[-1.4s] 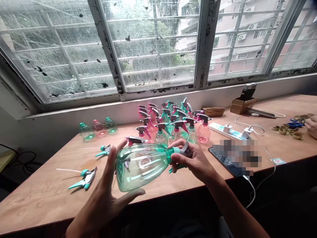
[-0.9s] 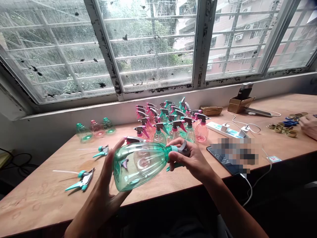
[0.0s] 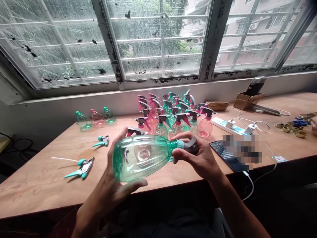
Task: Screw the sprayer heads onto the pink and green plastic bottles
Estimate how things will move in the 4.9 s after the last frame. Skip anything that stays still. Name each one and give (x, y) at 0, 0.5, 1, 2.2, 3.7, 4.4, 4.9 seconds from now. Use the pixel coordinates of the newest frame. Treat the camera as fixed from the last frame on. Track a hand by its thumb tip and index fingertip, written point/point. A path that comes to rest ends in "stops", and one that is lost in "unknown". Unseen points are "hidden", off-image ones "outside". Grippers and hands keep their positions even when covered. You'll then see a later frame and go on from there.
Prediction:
left hand: (146, 178)/(122, 134) (145, 170)/(119, 132) (129, 168)/(127, 140) (138, 183)/(114, 138) (135, 172)/(116, 135) (131, 176)/(107, 140) (133, 179)/(108, 140)

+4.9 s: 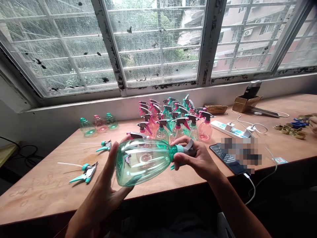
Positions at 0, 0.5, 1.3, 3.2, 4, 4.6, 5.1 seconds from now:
green plastic bottle: (143, 162) (142, 165) (143, 165) (143, 164) (147, 170) (147, 179) (148, 175)
left hand: (137, 181)/(115, 144) (137, 181)/(115, 147) (139, 189)/(123, 144) (132, 179)/(117, 147) (136, 186)/(127, 147) (138, 201)/(123, 164) (139, 195)/(127, 159)
right hand: (173, 158)/(173, 148) (174, 158)/(174, 149) (174, 158)/(174, 148) (175, 156)/(174, 149) (175, 162)/(174, 153) (178, 166)/(174, 157) (178, 163)/(176, 156)

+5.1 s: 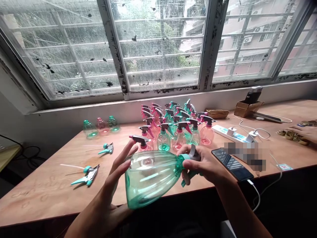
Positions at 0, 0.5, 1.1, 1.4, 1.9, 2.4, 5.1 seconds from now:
green plastic bottle: (151, 178) (146, 177) (150, 171) (142, 170) (144, 161) (141, 169) (164, 151)
teal and grey sprayer head: (192, 156) (190, 160) (191, 155) (187, 169) (191, 173) (185, 179) (168, 138)
left hand: (142, 198)/(132, 161) (133, 195)/(129, 166) (131, 184)/(123, 152) (123, 198)/(126, 144) (127, 181)/(135, 147) (110, 191)/(128, 145) unknown
right hand: (181, 166)/(179, 160) (179, 174)/(175, 162) (178, 165)/(176, 157) (170, 178)/(172, 162) (173, 179)/(177, 162) (168, 188)/(169, 169) (81, 200)/(83, 178)

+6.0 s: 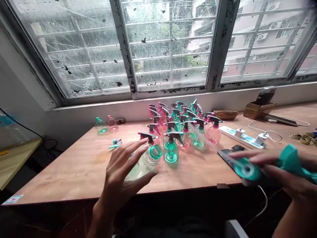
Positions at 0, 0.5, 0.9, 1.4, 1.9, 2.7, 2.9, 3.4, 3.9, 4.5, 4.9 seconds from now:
green plastic bottle: (143, 165) (157, 172) (153, 164) (155, 149) (152, 153) (151, 161) (152, 159) (150, 160) (154, 165) (149, 162) (151, 155)
teal and grey sprayer head: (158, 162) (211, 163) (185, 153) (201, 158) (222, 172) (208, 175) (208, 171) (212, 176) (226, 180) (220, 177) (214, 173)
left hand: (152, 168)/(150, 148) (169, 180)/(176, 164) (163, 168)/(169, 156) (159, 177)/(128, 134) (154, 171)/(132, 132) (151, 180)/(132, 136) (147, 170)/(124, 137) (149, 172)/(125, 137) (152, 180)/(126, 139) (150, 178)/(129, 139) (149, 171)/(135, 139)

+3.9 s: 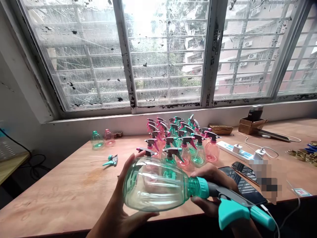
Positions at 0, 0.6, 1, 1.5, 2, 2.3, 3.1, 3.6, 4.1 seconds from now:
green plastic bottle: (156, 186) (151, 182) (152, 174) (151, 172) (149, 171) (151, 174) (152, 170) (152, 170) (153, 172)
teal and grey sprayer head: (233, 204) (226, 202) (220, 196) (212, 184) (212, 185) (211, 178) (218, 187) (216, 188) (217, 183)
left hand: (153, 204)/(127, 156) (151, 202)/(130, 156) (150, 193)/(136, 156) (148, 189)/(132, 155) (143, 191)/(127, 164) (138, 183)/(127, 169) (138, 188)/(131, 168) (135, 189)/(128, 166) (145, 189)/(132, 164)
right hand: (186, 198)/(192, 180) (184, 193)/(188, 178) (181, 188)/(186, 175) (180, 184)/(185, 174) (178, 188)/(184, 176) (185, 185)/(186, 175) (181, 192)/(188, 171) (181, 190)/(187, 171) (184, 185)/(187, 171)

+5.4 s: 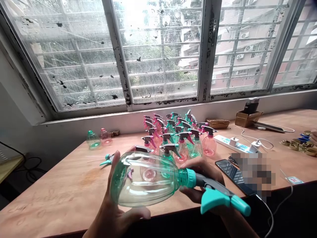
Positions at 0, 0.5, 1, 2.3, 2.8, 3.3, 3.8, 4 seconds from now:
green plastic bottle: (144, 178) (141, 183) (141, 181) (141, 185) (142, 184) stops
teal and grey sprayer head: (217, 193) (212, 191) (208, 184) (213, 192) (213, 189) (210, 183) stops
left hand: (145, 201)/(117, 156) (147, 205)/(120, 153) (147, 204)/(119, 155) (148, 204)/(118, 157) (148, 199)/(113, 154) (148, 199)/(111, 156) (149, 201)/(120, 155) (149, 207)/(120, 155)

